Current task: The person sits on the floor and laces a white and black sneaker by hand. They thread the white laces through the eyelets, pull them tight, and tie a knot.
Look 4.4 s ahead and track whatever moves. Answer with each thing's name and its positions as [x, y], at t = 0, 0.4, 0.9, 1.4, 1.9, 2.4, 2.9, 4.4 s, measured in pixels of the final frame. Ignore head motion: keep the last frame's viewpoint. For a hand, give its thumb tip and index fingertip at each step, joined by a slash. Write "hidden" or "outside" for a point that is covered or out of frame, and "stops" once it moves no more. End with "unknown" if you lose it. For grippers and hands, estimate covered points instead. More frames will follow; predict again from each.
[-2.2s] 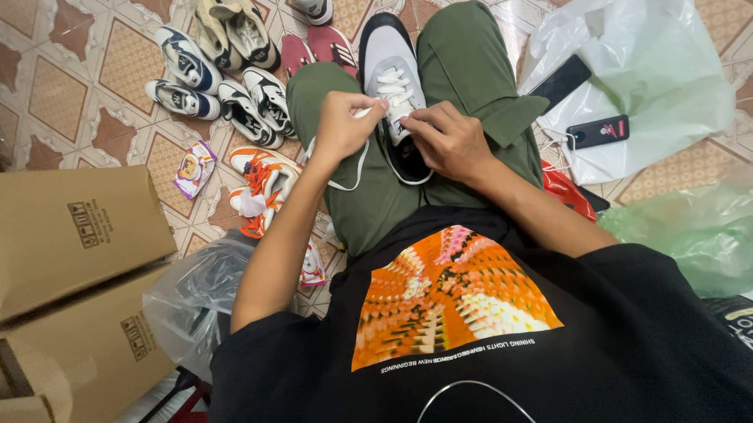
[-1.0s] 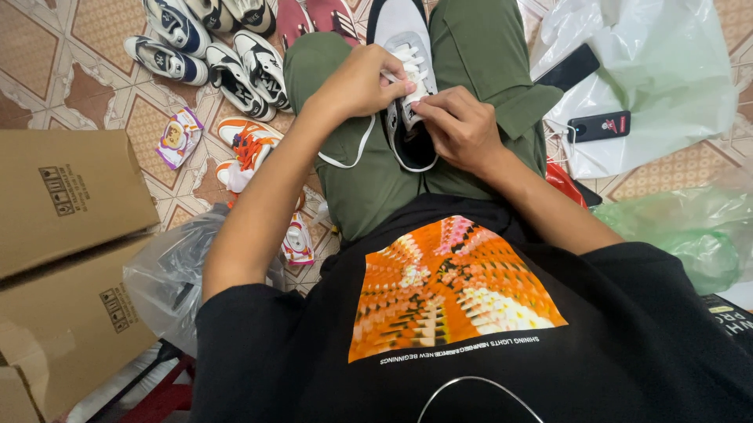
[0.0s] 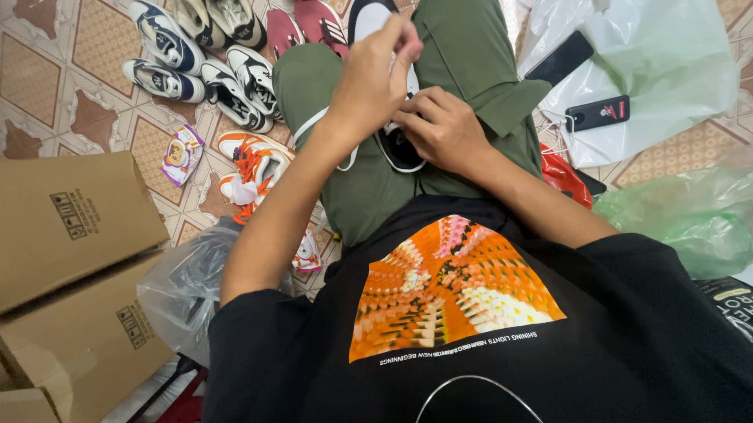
white, grey and black sneaker: [397, 82] [389, 83] [400, 86] [392, 87] [386, 89] [382, 89] [382, 95] [374, 94]
white shoelace: [402, 68] [388, 91] [405, 173] [393, 105] [346, 107] [377, 88] [383, 75] [377, 85]
left hand: [411, 46]/[411, 49] [252, 3]/outside outside [380, 89]/[387, 87] [35, 186]/outside [370, 88]/[374, 86] [397, 76]/[382, 72] [359, 93]/[358, 60]
right hand: [401, 115]/[396, 114] [402, 121]/[393, 115] [407, 142]/[399, 120] [405, 108]/[419, 82] [403, 95]/[411, 85] [404, 83]/[416, 90] [407, 81]/[411, 81] [419, 57]/[419, 64]

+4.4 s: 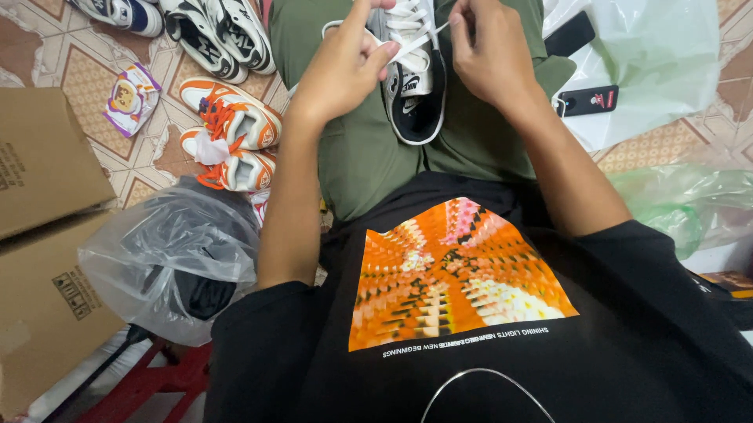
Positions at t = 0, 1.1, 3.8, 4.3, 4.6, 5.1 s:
white shoelace: [409, 42] [402, 40] [424, 32] [419, 42] [416, 47] [411, 56]
left hand: [391, 50]/[394, 8] [384, 32]/outside [370, 74]/[364, 73] [402, 66]/[389, 56] [385, 70]/[383, 53] [383, 80]/[387, 64]
right hand: [459, 16]/[457, 24] [450, 40]/[444, 25] unknown

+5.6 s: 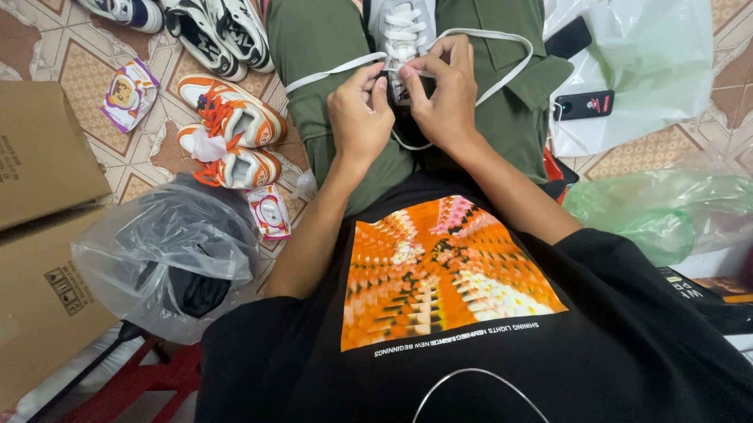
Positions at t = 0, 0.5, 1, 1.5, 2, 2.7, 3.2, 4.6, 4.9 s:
white shoelace: [402, 52] [396, 48] [395, 49] [396, 47] [373, 56] [392, 43] [374, 52] [387, 42] [388, 43]
left hand: [381, 81]/[385, 65] [379, 79]/[382, 64] [379, 84]/[380, 65] [377, 66]/[381, 68] [300, 53]/[304, 60] [380, 62]/[375, 53] [335, 61]/[338, 70] [380, 66]/[380, 51] [375, 59]/[374, 60]
right hand: [406, 67]/[408, 69] [401, 58]/[400, 63] [393, 67]/[392, 71] [398, 65]/[407, 67] [403, 65]/[413, 67] [402, 61]/[409, 60] [399, 63]/[415, 60] [400, 54]/[407, 54] [400, 50]/[409, 51]

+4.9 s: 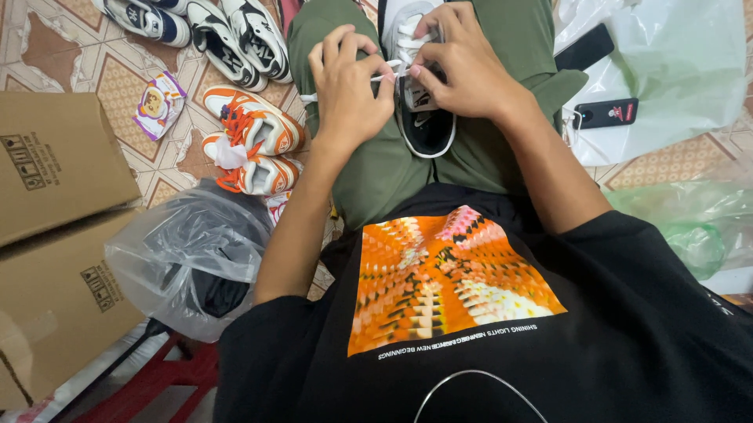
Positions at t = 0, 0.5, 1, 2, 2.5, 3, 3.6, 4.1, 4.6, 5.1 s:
white shoelace: [400, 63] [398, 67] [399, 65] [380, 57] [361, 60] [344, 68] [376, 61] [385, 60] [383, 60] [369, 62]
left hand: [387, 78]/[386, 80] [378, 82]/[373, 90] [390, 66]/[374, 56] [313, 32]/[307, 15] [223, 41]/[204, 35] [165, 131]/[163, 116] [369, 88]/[374, 77] [387, 76]/[391, 69] [388, 69]/[387, 67] [293, 64]/[286, 43]
right hand: [411, 70]/[420, 70] [418, 69]/[423, 54] [434, 79]/[451, 59] [438, 71]/[449, 68] stops

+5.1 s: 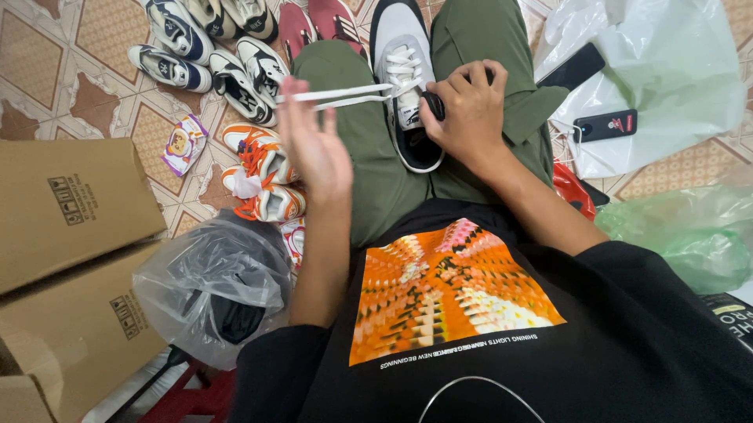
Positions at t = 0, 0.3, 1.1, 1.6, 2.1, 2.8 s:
white shoelace: [359, 92] [344, 100] [390, 89] [389, 95] [378, 99] [374, 101]
left hand: [291, 98]/[286, 81] [178, 125]/[189, 98] [382, 108]/[390, 98] [428, 100]/[419, 90] [424, 100]/[415, 110] [431, 99]/[416, 108]

